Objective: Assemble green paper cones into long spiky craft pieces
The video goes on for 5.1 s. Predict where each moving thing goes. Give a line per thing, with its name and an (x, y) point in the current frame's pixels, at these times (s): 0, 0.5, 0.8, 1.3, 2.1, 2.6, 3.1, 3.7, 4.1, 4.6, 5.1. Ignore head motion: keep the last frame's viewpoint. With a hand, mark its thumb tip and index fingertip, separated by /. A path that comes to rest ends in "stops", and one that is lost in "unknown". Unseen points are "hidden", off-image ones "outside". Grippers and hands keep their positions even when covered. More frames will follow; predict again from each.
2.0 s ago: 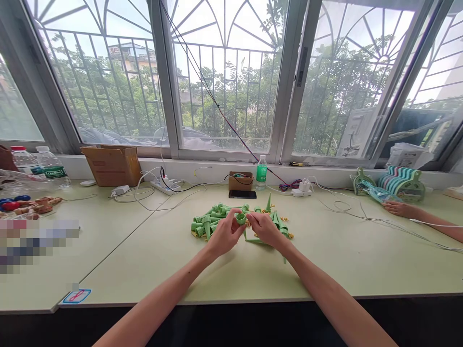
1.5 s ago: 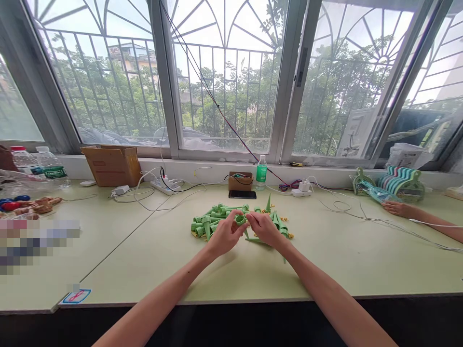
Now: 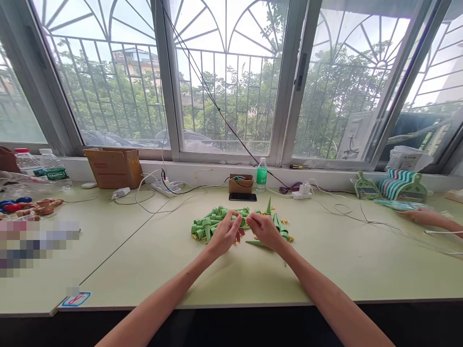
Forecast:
left hand: (242, 217)/(241, 221) (242, 218)/(242, 221) (242, 217)/(243, 221) (242, 218)/(242, 222) (242, 220)/(243, 221) (243, 223)/(243, 221) (245, 225)/(243, 221) (246, 228)/(243, 218) stops

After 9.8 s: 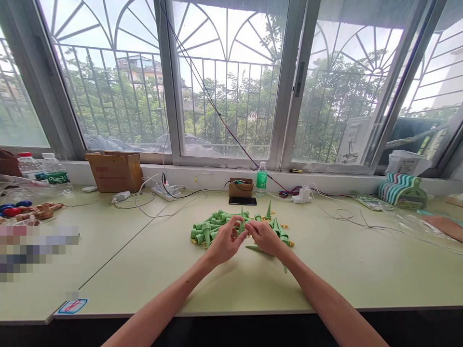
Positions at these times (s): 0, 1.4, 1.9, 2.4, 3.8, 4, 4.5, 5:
left hand: (248, 233)/(244, 223) (247, 233)/(244, 223) (247, 233)/(245, 224) (248, 233)/(245, 225) (245, 233)/(245, 229) (245, 233)/(246, 228) (242, 221)/(241, 224) (248, 233)/(243, 222)

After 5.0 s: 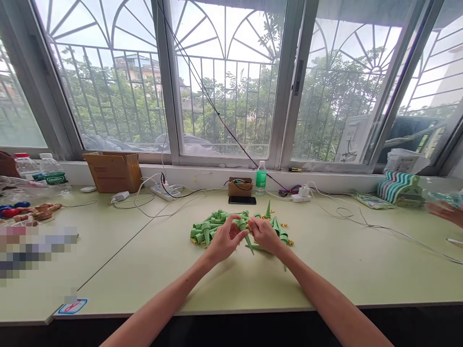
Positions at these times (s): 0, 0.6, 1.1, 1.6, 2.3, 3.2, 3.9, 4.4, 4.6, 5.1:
green paper cone with yellow stem: (246, 232) (245, 225) (241, 220) (243, 223) stops
left hand: (247, 232)/(242, 221) (243, 225)/(240, 217) (237, 216)/(241, 243) (240, 219)/(245, 245) (244, 228)/(242, 245) (246, 234)/(244, 234) (244, 231)/(246, 232) (245, 229)/(242, 223) (243, 224)/(239, 221) (242, 222)/(240, 222)

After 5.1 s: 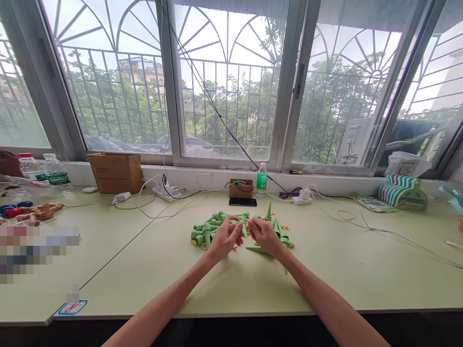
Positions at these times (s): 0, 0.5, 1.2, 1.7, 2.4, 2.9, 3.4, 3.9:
green paper cone with yellow stem: (244, 227) (246, 230) (241, 237) (243, 202) (247, 224) (246, 221) (247, 217) (250, 221)
left hand: (243, 224)/(241, 224) (246, 229)/(241, 223) (241, 236)/(237, 226) (247, 207)/(244, 200) (249, 228)/(247, 221) (247, 227)/(247, 224) (243, 214)/(244, 214) (247, 218)/(246, 232)
right hand: (249, 222)/(254, 233) (249, 222)/(255, 233) (245, 223)/(252, 238) (250, 197)/(252, 210) (251, 215)/(253, 227) (250, 214)/(255, 228) (253, 210)/(256, 223) (252, 213)/(255, 224)

